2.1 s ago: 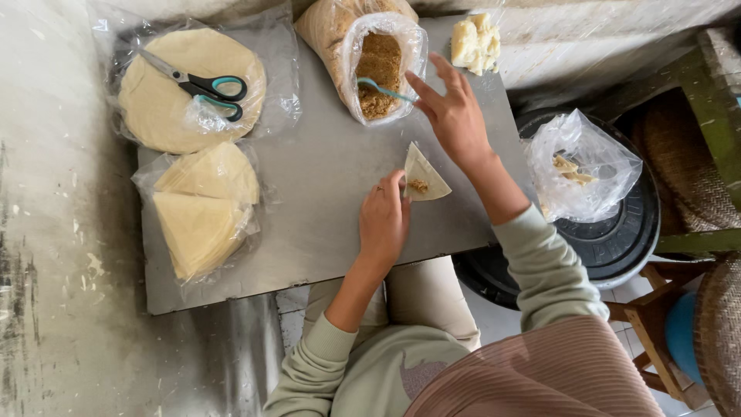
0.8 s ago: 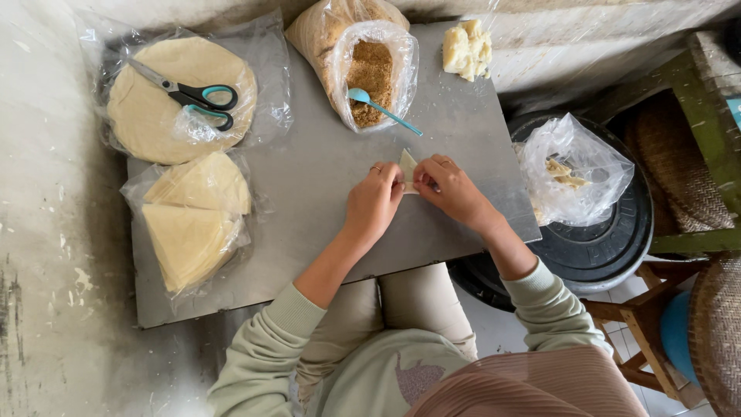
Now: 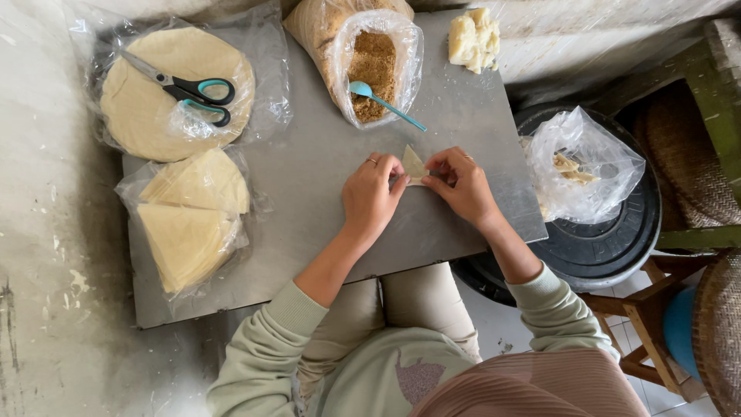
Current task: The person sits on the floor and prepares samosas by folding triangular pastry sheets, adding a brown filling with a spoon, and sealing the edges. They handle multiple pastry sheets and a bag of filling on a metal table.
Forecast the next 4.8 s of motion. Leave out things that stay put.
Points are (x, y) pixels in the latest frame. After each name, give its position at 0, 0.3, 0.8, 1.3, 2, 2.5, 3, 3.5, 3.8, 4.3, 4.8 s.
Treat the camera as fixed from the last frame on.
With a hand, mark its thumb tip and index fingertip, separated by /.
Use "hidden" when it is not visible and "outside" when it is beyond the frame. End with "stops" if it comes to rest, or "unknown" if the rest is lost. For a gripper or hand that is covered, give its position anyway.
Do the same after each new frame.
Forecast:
filled pastry wrapper: (413, 169) (412, 166) (410, 163) (411, 151) (424, 151) (609, 152) hidden hidden hidden hidden hidden
plastic bag of triangular pastry sheets: (191, 217) (191, 217) (191, 217) (191, 217) (191, 217) (191, 217) (191, 217) (184, 213) (209, 218) (320, 225) (330, 224)
left hand: (407, 177)/(396, 175) (407, 179)/(399, 179) (400, 167)/(389, 151) (395, 158)/(383, 138) (394, 160)/(386, 140) (397, 162)/(390, 144) (390, 159)/(386, 149) (168, 216)/(102, 208) (228, 230)/(161, 199) (321, 236)/(274, 207) (321, 235)/(277, 203)
right hand: (426, 180)/(431, 166) (421, 187)/(420, 177) (436, 180)/(418, 166) (440, 172)/(413, 145) (437, 156)/(438, 140) (614, 159)/(614, 160) (477, 161)/(479, 146) (384, 209)/(382, 189) (383, 212)/(379, 199) (352, 242)/(360, 197) (424, 202)/(447, 173)

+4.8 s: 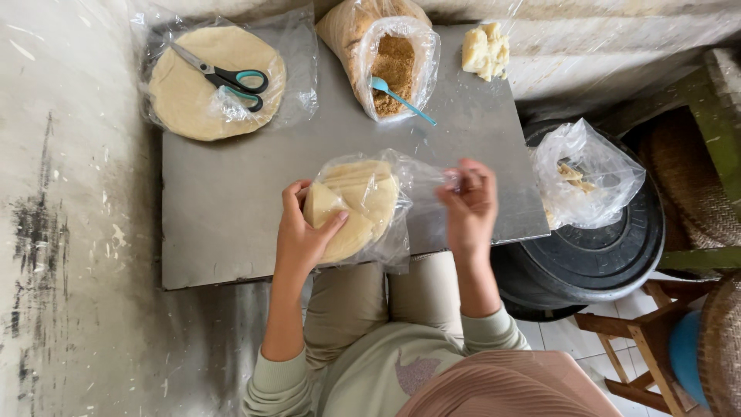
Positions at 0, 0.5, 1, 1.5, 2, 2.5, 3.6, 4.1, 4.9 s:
plastic bag of triangular pastry sheets: (353, 208) (373, 218) (373, 216) (362, 221) (375, 216) (374, 219) (368, 217) (365, 224) (364, 224)
small stack of triangular pastry sheets: hidden hidden hidden hidden hidden hidden (388, 227) (382, 253) (384, 247)
left hand: (345, 213)/(308, 182) (353, 227)/(331, 188) (342, 259)/(356, 241) (312, 233)/(313, 221) (379, 236)/(357, 187) (349, 234)/(341, 186) (346, 235)/(339, 186) stops
right hand: (442, 192)/(465, 165) (489, 157)/(507, 143) (504, 163)/(490, 168) (440, 221)/(445, 204) (525, 161)/(532, 153) (510, 212)/(490, 206) (404, 216)/(404, 196) (388, 251)/(387, 232) (384, 244)/(389, 217)

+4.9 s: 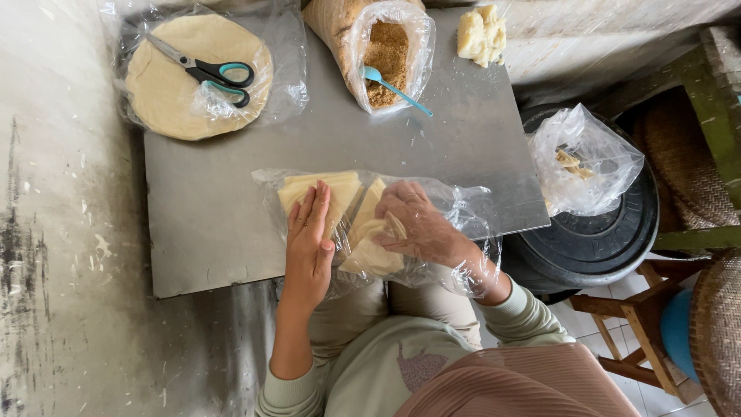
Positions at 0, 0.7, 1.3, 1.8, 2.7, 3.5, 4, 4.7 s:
blue plastic spoon: (391, 87) (391, 87) (391, 87) (391, 87) (391, 87) (391, 87) (391, 87) (398, 58)
plastic bag of triangular pastry sheets: (353, 225) (361, 217) (353, 215) (284, 224) (238, 204) stops
small stack of triangular pastry sheets: (376, 246) (518, 172) (499, 171) (499, 171) (495, 163) (515, 145) (397, 183) (396, 185)
left hand: (329, 239)/(323, 187) (386, 208)/(387, 157) (384, 166)/(373, 163) (223, 155)/(234, 169) (425, 205)/(426, 195) (414, 205)/(412, 195) (361, 166)/(396, 156) (363, 168)/(393, 157)
right hand: (375, 243)/(379, 215) (539, 157)/(542, 129) (386, 249)/(400, 193) (329, 200)/(294, 190) (477, 187)/(489, 167) (510, 146)/(517, 142) (426, 165)/(432, 135) (419, 61)/(421, 50)

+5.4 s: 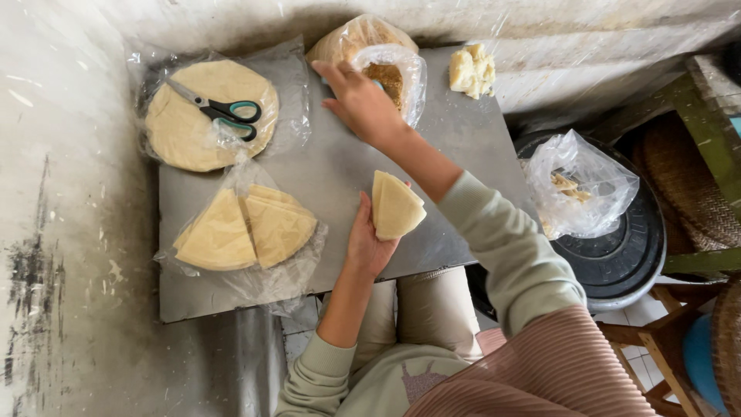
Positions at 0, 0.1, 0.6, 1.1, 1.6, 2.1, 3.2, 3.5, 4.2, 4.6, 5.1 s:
blue plastic spoon: (329, 81) (352, 86) (372, 93) stops
thin triangular pastry sheet: hidden hidden hidden hidden hidden hidden (477, 124) (436, 121) (451, 122) stops
thin triangular pastry sheet: hidden hidden hidden hidden hidden hidden hidden hidden (397, 215) (391, 206) (477, 112)
left hand: (360, 193)/(393, 182) (360, 193)/(394, 183) (377, 194)/(387, 189) (578, 308)/(571, 269) (596, 321)/(590, 323) (548, 327)/(554, 321) (394, 231)/(380, 211) (397, 235)/(382, 209) (389, 230)/(378, 207) (385, 219)/(377, 207) (397, 231)/(389, 217)
right hand: (327, 107)/(323, 68) (355, 126)/(355, 102) (399, 240)/(395, 215) (664, 27)/(651, 33) (636, 89)/(632, 84) (412, 179)/(405, 165) (493, 116)/(487, 110) (441, 105)/(446, 87) (403, 218)/(399, 211) (400, 212)/(399, 203) (482, 111)/(475, 110)

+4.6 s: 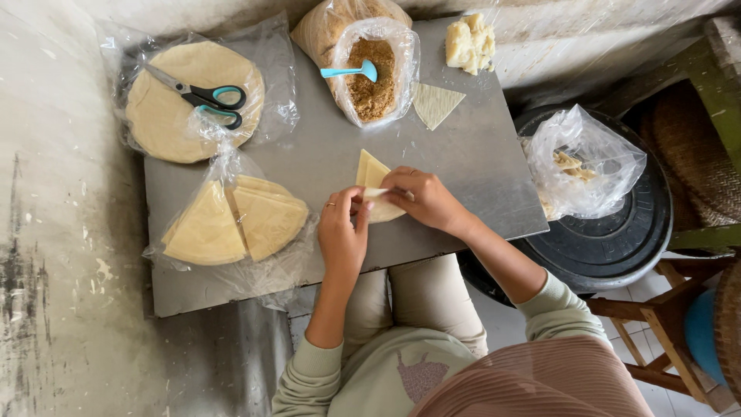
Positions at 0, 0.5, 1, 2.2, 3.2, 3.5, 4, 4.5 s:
thin triangular pastry sheet: (376, 191) (466, 89) (315, 169) stops
thin triangular pastry sheet: hidden hidden hidden (384, 198) (432, 119) (444, 106) stops
thin triangular pastry sheet: hidden hidden hidden hidden hidden (382, 189) (408, 133) (403, 133)
left hand: (371, 204)/(362, 192) (384, 216)/(374, 202) (361, 207)/(362, 197) (381, 207)/(363, 209) (374, 201)/(360, 201) (376, 184)/(366, 183) (403, 135)/(385, 111) (399, 128)/(380, 116)
right hand: (387, 196)/(385, 187) (471, 88)/(465, 87) (365, 190)/(356, 152) (394, 195)/(387, 193) (448, 133)/(429, 117) (481, 104)/(485, 85) (411, 134)/(407, 122) (408, 139)/(404, 119)

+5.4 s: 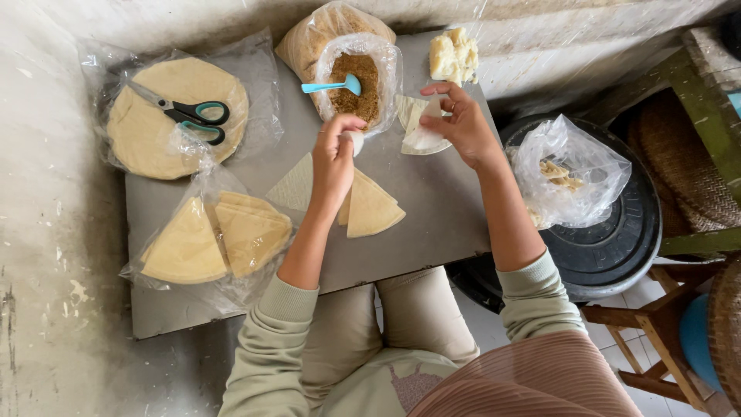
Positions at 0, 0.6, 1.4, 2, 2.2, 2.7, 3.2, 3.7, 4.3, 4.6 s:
thin triangular pastry sheet: (353, 142) (409, 157) (424, 144) stops
thin triangular pastry sheet: hidden hidden hidden hidden (371, 216) (375, 208) (384, 156) (440, 96) (421, 134) (420, 134)
left hand: (349, 136)/(361, 126) (400, 162)/(390, 154) (371, 141)/(373, 134) (343, 126)/(346, 122) (344, 126)/(346, 122) (347, 127)/(351, 125) (354, 131)/(359, 128) (368, 137)/(366, 132) stops
right hand: (423, 122)/(425, 95) (422, 141)/(418, 139) (438, 131)/(439, 126) (378, 233)/(376, 216) (374, 221)/(369, 215) (378, 207)/(379, 202) (397, 146)/(398, 142) (456, 79)/(446, 68) (437, 151)/(419, 140) (429, 157)/(417, 142)

